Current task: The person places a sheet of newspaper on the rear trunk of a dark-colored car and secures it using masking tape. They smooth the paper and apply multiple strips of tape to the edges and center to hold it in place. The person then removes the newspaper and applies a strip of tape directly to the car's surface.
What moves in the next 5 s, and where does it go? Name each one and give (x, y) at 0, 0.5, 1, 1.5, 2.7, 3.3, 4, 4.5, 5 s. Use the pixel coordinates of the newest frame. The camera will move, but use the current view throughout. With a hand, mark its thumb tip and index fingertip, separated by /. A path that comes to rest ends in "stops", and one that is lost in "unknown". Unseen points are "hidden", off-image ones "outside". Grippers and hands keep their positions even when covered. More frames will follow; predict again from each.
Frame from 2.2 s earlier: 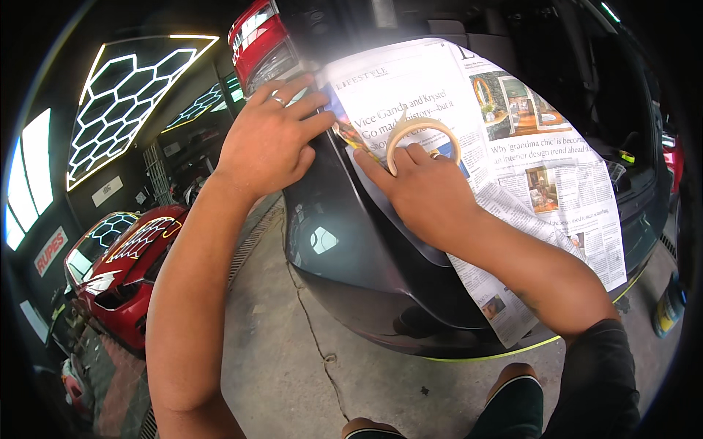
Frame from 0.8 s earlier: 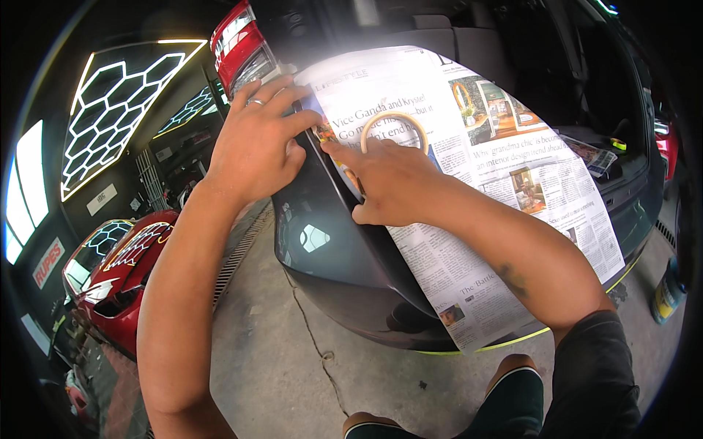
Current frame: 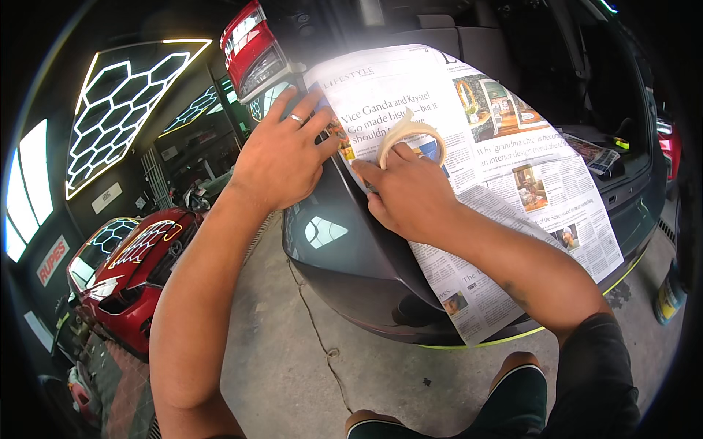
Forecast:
large newspaper sheet: (472, 181) (470, 182) (474, 174) (473, 171) (501, 188) (473, 169) (433, 170) (425, 154) (422, 155)
roll of masking tape: (412, 146) (455, 220) (535, 301) (509, 280) (526, 315) (557, 174) (487, 189) (442, 199) (473, 186)
left hand: (316, 163)/(336, 140) (314, 153)/(339, 139) (342, 125)/(352, 100) (403, 64)/(402, 31) (342, 45)/(345, 51) (356, 38)/(336, 45) (351, 78)/(330, 60) (340, 172)/(336, 164) (327, 174)/(340, 151)
right hand: (375, 195)/(368, 171) (411, 263)/(395, 235) (467, 333)/(469, 302) (460, 310)/(449, 287) (476, 336)/(468, 319) (525, 206)/(535, 135) (493, 60)/(485, 55) (402, 214)/(394, 208) (420, 215)/(409, 201)

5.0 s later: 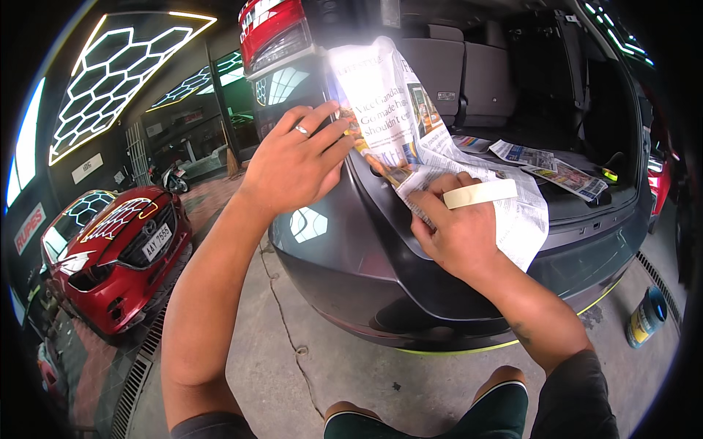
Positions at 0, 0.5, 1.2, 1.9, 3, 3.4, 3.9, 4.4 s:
large newspaper sheet: (434, 156) (426, 159) (417, 145) (441, 171) (451, 168) (451, 170) (455, 173) (420, 143)
roll of masking tape: (480, 193) (473, 189) (495, 134) (489, 103) (419, 168) (417, 166) (422, 168) (459, 142)
left hand: (332, 162)/(349, 139) (331, 161)/(346, 140) (354, 161)/(352, 138) (366, 143)/(371, 133) (315, 149)/(341, 129) (312, 146)/(340, 130) (319, 144)/(341, 132) (393, 226)/(390, 207)
right hand: (422, 216)/(415, 200) (426, 218)/(411, 199) (446, 167)/(438, 162) (443, 146)/(455, 160) (390, 219)/(371, 167) (390, 219)/(373, 174) (395, 224)/(377, 186) (423, 192)/(414, 181)

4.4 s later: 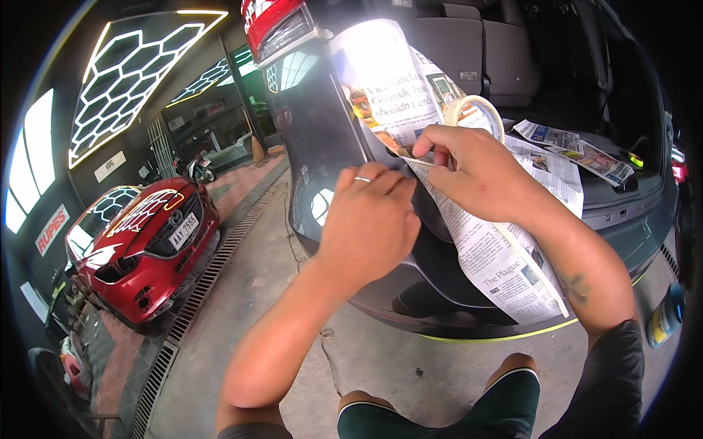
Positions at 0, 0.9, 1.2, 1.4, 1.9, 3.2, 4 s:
large newspaper sheet: (434, 121) (450, 137) (470, 142) (471, 144) (471, 148) stops
roll of masking tape: (475, 119) (450, 144) (439, 156) (437, 159) stops
left hand: (409, 208)/(406, 188) (463, 275)/(466, 229) (344, 205)/(359, 171) (335, 149)/(353, 120) (342, 146)/(355, 118) (344, 155)/(365, 137) (352, 162)/(369, 152)
right hand: (438, 171)/(429, 160) (422, 201)/(405, 172) (410, 203)/(392, 171) (405, 205)/(394, 174) (406, 205)/(390, 173) (410, 204)/(389, 173) (412, 203)/(390, 170)

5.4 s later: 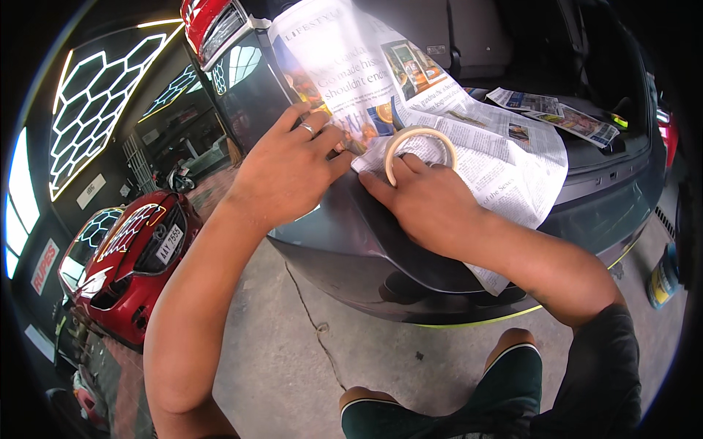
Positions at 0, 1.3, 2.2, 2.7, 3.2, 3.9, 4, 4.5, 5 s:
large newspaper sheet: (428, 121) (424, 138) (426, 138) (428, 137) (421, 124) (411, 97) (414, 94) (400, 82) (383, 131)
roll of masking tape: (421, 155) (454, 188) (447, 189) (445, 188) (443, 182) (414, 138) (420, 137) (410, 112) (441, 131)
left hand: (319, 171)/(343, 153) (351, 199)/(361, 179) (349, 204)/(363, 183) (359, 201)/(366, 186) (301, 93)/(332, 87) (399, 371)/(396, 363) (408, 376)/(405, 368) (408, 373)/(407, 366) (404, 374)/(408, 372)
right hand: (401, 205)/(371, 175) (436, 240)/(396, 203) (434, 242)/(399, 205) (432, 240)/(402, 208) (423, 257)/(406, 206) (374, 169)/(342, 147) (382, 170)/(351, 147) (369, 153)/(339, 125) (377, 165)/(347, 135)

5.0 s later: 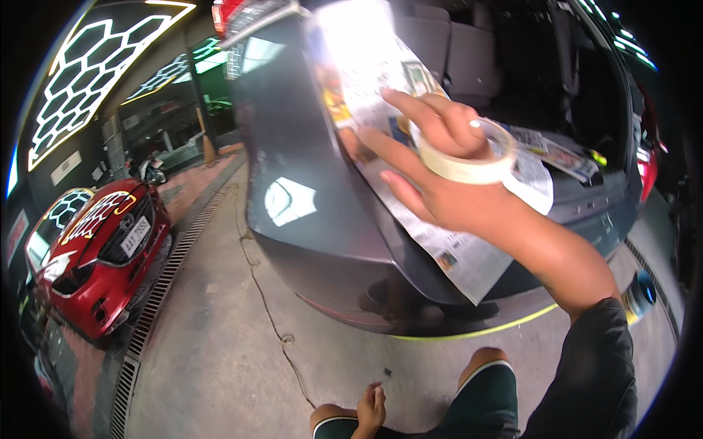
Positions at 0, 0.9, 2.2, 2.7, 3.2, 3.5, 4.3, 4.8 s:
large newspaper sheet: (412, 143) (459, 153) (470, 161) (442, 170) (439, 161) (443, 158) (443, 160) (439, 166)
roll of masking tape: (466, 151) (584, 212) (578, 179) (593, 154) (456, 196) (456, 194) (452, 198) (461, 205)
left hand: (380, 388)/(382, 387) (436, 178)/(434, 166) (434, 89)/(442, 78) (372, 195)/(377, 191) (371, 205)/(376, 195) (373, 202)/(378, 194) (388, 206)/(372, 205) (397, 223)/(379, 220)
right hand: (399, 174)/(379, 140) (541, 208)/(546, 206) (543, 185)/(547, 187) (548, 144)/(556, 127) (414, 237)/(424, 231) (417, 234)/(419, 230) (423, 245)/(409, 228) (442, 248)/(434, 241)

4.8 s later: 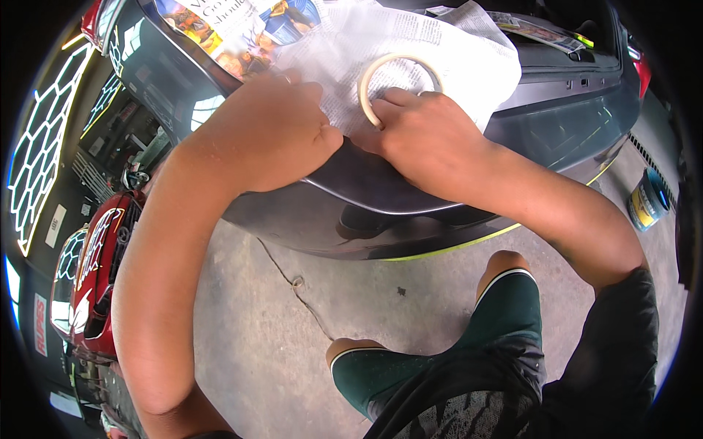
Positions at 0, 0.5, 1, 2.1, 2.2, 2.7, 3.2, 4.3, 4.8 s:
large newspaper sheet: (351, 49) (354, 50) (347, 42) (360, 47) (360, 47) (348, 43) (345, 32) (318, 40) (295, 38)
roll of masking tape: (400, 87) (393, 90) (373, 86) (440, 117) (439, 110) (447, 100) (440, 108) outside outside
left hand: (315, 131)/(300, 135) (316, 129)/(295, 133) (317, 125)/(299, 129) (283, 270)/(261, 273) (274, 263)/(236, 266) (461, 291)/(446, 221) (249, 118)/(256, 94) (394, 301)/(387, 295) (395, 304)/(385, 298)
right hand: (391, 145)/(379, 139) (389, 143)/(377, 134) (388, 144)/(373, 133) (434, 180)/(425, 160) (437, 169)/(429, 153) (446, 159)/(430, 143) (444, 185)/(408, 156) (304, 65)/(309, 29) (298, 50)/(257, 28)

